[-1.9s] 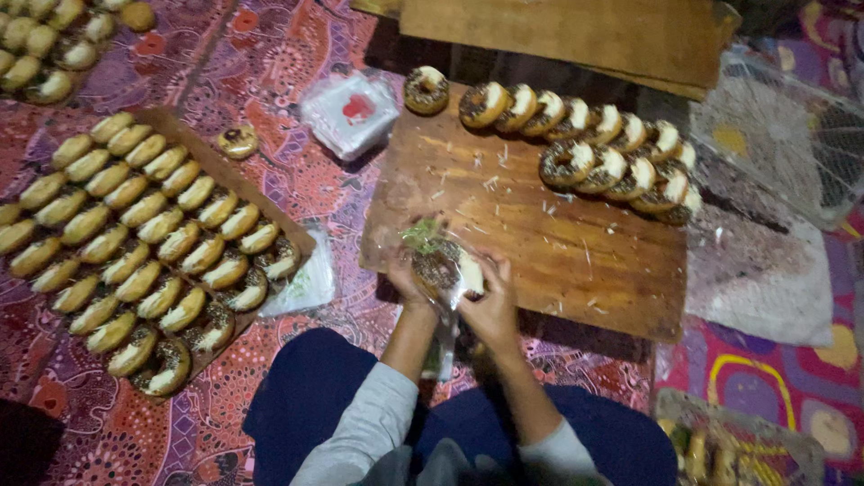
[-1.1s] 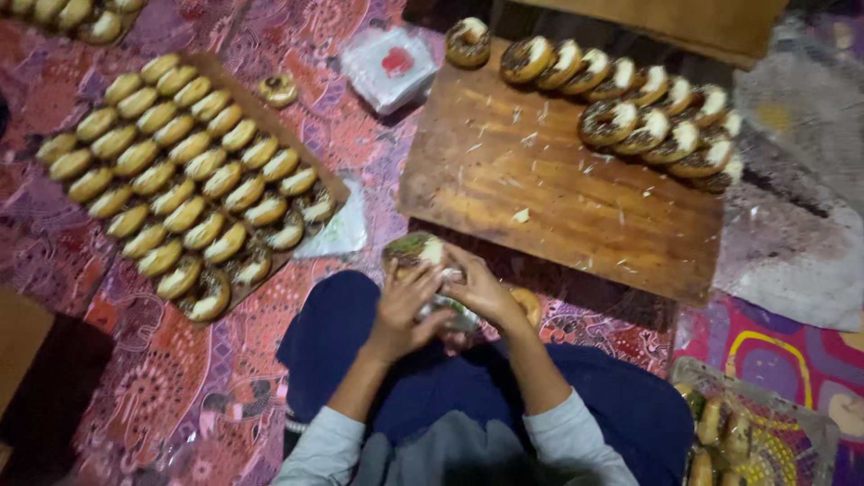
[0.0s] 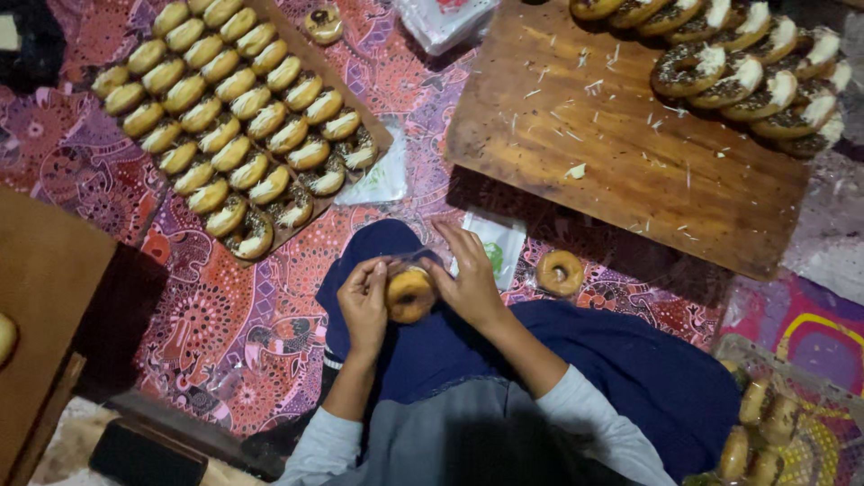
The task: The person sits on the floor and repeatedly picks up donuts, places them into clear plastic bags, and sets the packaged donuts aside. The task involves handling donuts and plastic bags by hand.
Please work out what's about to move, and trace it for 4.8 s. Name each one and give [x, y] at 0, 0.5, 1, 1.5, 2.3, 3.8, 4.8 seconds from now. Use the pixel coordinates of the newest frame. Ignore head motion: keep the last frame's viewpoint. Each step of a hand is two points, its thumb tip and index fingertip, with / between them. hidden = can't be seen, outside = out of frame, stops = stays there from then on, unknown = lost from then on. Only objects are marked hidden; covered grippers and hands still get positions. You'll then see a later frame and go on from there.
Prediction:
chocolate and cheese donut: [409, 294] [424, 287] [415, 255] [402, 299] [551, 274] hidden [560, 282]
clear plastic bag with green print: [410, 283] [425, 278] [415, 255] [403, 295] [551, 274] hidden [560, 282]
clear plastic bag with green print: hidden hidden hidden hidden [495, 261] [500, 264] [519, 137]
left hand: [382, 265]/[391, 261] [417, 272]/[421, 263] [419, 277]/[424, 267] [362, 280]/[371, 283] [489, 240]/[490, 221] [481, 226]/[481, 213] [492, 116]/[513, 114]
right hand: [425, 262]/[437, 224] [426, 275]/[421, 252] [434, 302]/[436, 252] [426, 259]/[419, 267] [568, 258]/[573, 254] [544, 251]/[559, 227] [652, 120]/[706, 66]

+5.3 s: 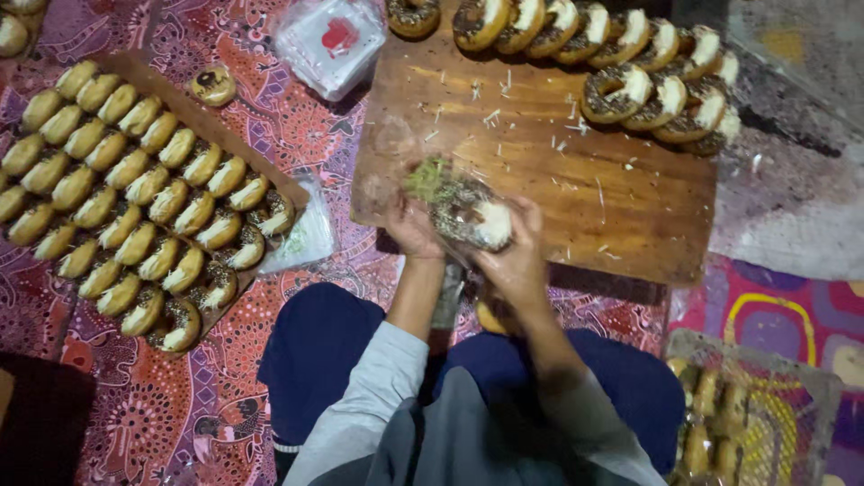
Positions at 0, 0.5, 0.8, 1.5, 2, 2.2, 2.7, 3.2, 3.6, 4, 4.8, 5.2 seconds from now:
chocolate and cheese donut: [497, 315] [497, 315] [497, 315] [497, 315] [497, 315] [497, 315] [497, 315] [497, 315] [497, 315] [497, 315] [517, 313] [511, 318]
clear plastic bag with green print: [497, 315] [497, 315] [497, 315] [497, 315] [497, 315] [497, 315] [497, 315] [497, 315] [497, 315] [497, 315] [517, 313] [511, 318]
chocolate and cheese donut: [473, 217] [456, 238] [404, 294] [300, 430] [321, 412] [341, 369] [329, 406] [311, 384] [326, 357] [478, 321] [523, 327] [511, 331]
clear plastic bag with green print: [439, 193] [454, 227] [412, 276] [338, 384] [354, 372] [366, 341] [343, 375] [334, 356] [338, 338] [474, 317] [491, 314] [480, 317]
left hand: [390, 189]/[407, 160] [483, 298]/[427, 263] [438, 344]/[435, 322] [321, 367]/[322, 352] [323, 363]/[327, 358] [338, 367]/[335, 360] [288, 371]/[291, 356] [287, 366]/[295, 369] [303, 374]/[306, 386] [439, 326]/[432, 321] [475, 292]/[492, 285] [465, 303]/[486, 296]
right hand: [464, 254]/[494, 203] [458, 258]/[489, 215] [430, 295]/[445, 251] [318, 383]/[301, 362] [438, 300]/[434, 282] [390, 361]/[389, 319] [362, 364]/[355, 342] [363, 333]/[363, 343] [372, 336]/[380, 342] [490, 302]/[484, 303] [550, 305]/[554, 289] [580, 308]/[610, 284]

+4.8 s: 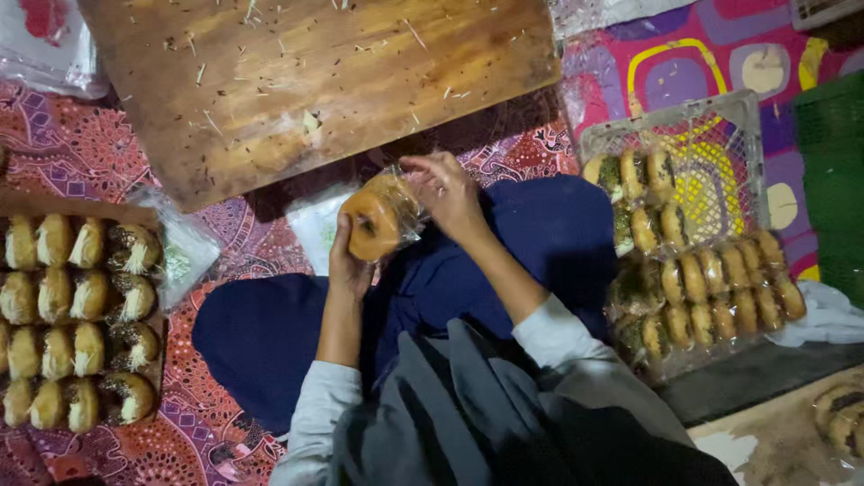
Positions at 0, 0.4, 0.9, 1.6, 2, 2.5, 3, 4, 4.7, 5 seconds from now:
chocolate and cheese donut: [385, 212] [394, 217] [469, 196] [750, 201] hidden hidden hidden hidden hidden hidden
clear plastic bag with green print: [385, 212] [394, 217] [469, 196] [750, 201] hidden hidden hidden hidden hidden hidden
bagged donut: [400, 200] [414, 203] [471, 175] [761, 184] hidden hidden hidden hidden hidden hidden
chocolate and cheese donut: [369, 225] [372, 233] [460, 220] [737, 214] hidden hidden hidden hidden hidden hidden
clear plastic bag with green print: [369, 225] [372, 233] [460, 220] [737, 214] hidden hidden hidden hidden hidden hidden
chocolate and cheese donut: outside outside outside outside outside outside outside outside outside [278, 54]
clear plastic bag with green print: hidden hidden hidden [317, 225] [317, 225] [317, 225] [326, 220] [320, 127] [206, 44] [231, 43]
left hand: [339, 214]/[361, 196] [340, 228]/[365, 210] [414, 199]/[435, 180] [390, 227]/[380, 253] [203, 284]/[181, 264] [307, 202]/[305, 196] [296, 176]/[292, 172] [308, 135]/[279, 104] [165, 53]/[211, 20] [169, 66]/[190, 18]
right hand: [409, 186]/[405, 168] [455, 172]/[472, 132] [483, 224]/[494, 159] [722, 201]/[784, 165] [692, 208]/[706, 195] [448, 190]/[451, 160] [349, 198]/[345, 178] [336, 171]/[314, 136] outside [295, 102]/[285, 10]

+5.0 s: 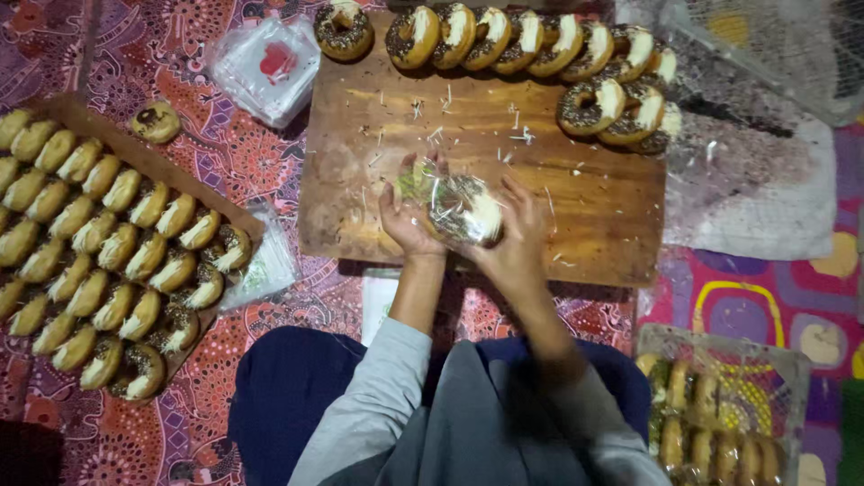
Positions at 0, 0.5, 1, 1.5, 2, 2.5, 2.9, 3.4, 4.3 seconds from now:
chocolate and cheese donut: [464, 211] [417, 251] [330, 357] [276, 459] [273, 449] [303, 429] [278, 411] [295, 415] [299, 423]
clear plastic bag with green print: [440, 197] [411, 262] [331, 373] [274, 449] [269, 444] [302, 423] [276, 410] [294, 413] [298, 420]
left hand: [379, 184]/[407, 154] [452, 319]/[394, 273] [379, 416]/[361, 389] [266, 418]/[271, 403] [252, 434]/[258, 417] [250, 412]/[272, 396] [231, 428]/[234, 411] [255, 402]/[265, 404] [260, 418]/[264, 439]
right hand: [459, 248]/[491, 193] [420, 276]/[447, 231] [358, 371]/[356, 318] [274, 445]/[270, 434] [339, 364]/[331, 336] [319, 389]/[311, 384] [310, 381]/[319, 387] [313, 360]/[321, 372] [339, 379]/[348, 390]

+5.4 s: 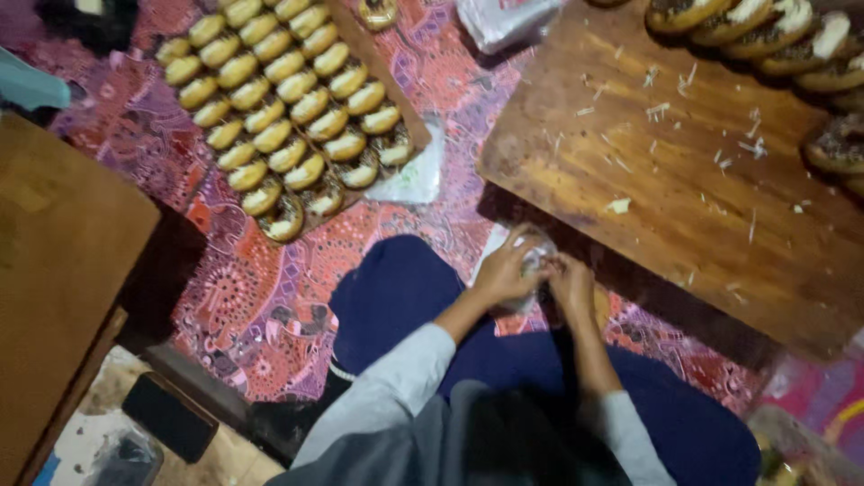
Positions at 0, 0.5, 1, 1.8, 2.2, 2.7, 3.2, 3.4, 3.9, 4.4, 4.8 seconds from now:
chocolate and cheese donut: [837, 146] [837, 146] outside [652, 200] [616, 220] [430, 328] [434, 336] [434, 337] [436, 293] [424, 328] [425, 322]
clear plastic bag with green print: [524, 263] [598, 270] [656, 196] [664, 199] [627, 239] [433, 319] [431, 330] [432, 332] [436, 287] [425, 321] [426, 321]
left hand: [529, 267]/[530, 243] [566, 297]/[573, 277] [629, 179]/[633, 154] [606, 179]/[640, 157] [621, 290]/[625, 279] [411, 290]/[416, 283] [422, 297]/[423, 285] [420, 296]/[428, 288] [405, 299]/[405, 276] [391, 293]/[406, 293] [394, 310]/[393, 328]
right hand: [541, 265]/[543, 259] [571, 288]/[589, 258] [806, 187]/outside [641, 232]/[710, 189] [612, 250]/[660, 211] [438, 310]/[442, 304] [425, 304]/[417, 286] [425, 303]/[416, 278] [455, 314]/[456, 280] [448, 296]/[436, 290] [458, 302]/[463, 311]

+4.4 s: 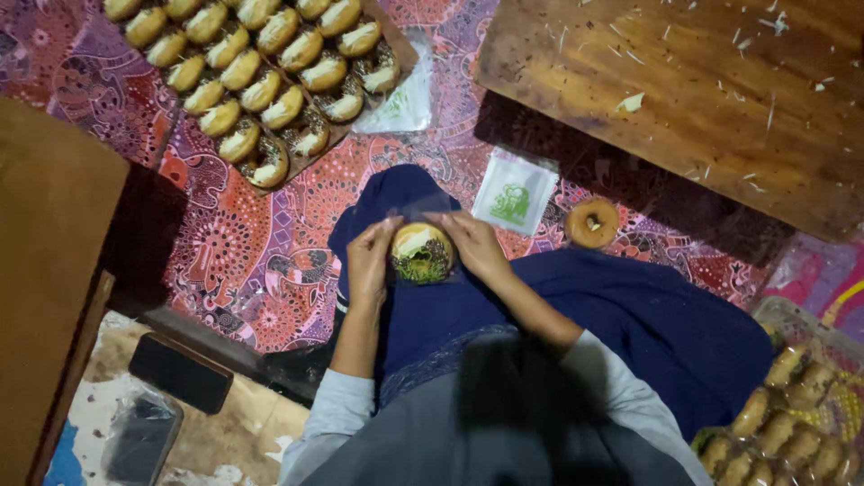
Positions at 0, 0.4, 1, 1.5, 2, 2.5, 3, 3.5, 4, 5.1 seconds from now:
chocolate and cheese donut: [593, 223] [593, 223] [606, 225] [618, 226] outside outside outside outside outside outside
clear plastic bag with green print: [593, 223] [593, 223] [606, 227] [618, 232] outside outside outside outside outside outside
chocolate and cheese donut: [421, 252] [425, 245] [601, 217] [627, 218] outside outside outside outside outside outside
clear plastic bag with green print: [421, 244] [423, 243] [595, 217] [619, 218] outside outside outside outside outside outside
clear plastic bag with green print: [514, 193] [514, 193] [514, 193] [514, 193] [514, 193] [523, 184] [558, 188] [689, 248] [664, 262] [641, 274]
left hand: [384, 221]/[399, 221] [389, 235]/[390, 253] [572, 205]/[564, 211] [611, 203]/[611, 192] [640, 211]/[638, 211] [528, 155]/[522, 149] [549, 181]/[554, 174] [694, 267]/[718, 221] [654, 229]/[661, 230] [632, 253]/[643, 255]
right hand: [443, 217]/[430, 213] [454, 223]/[459, 232] [603, 209]/[620, 198] [663, 211]/[686, 202] outside outside [854, 422]/outside [693, 249]/[698, 237] [775, 384]/[851, 401] outside

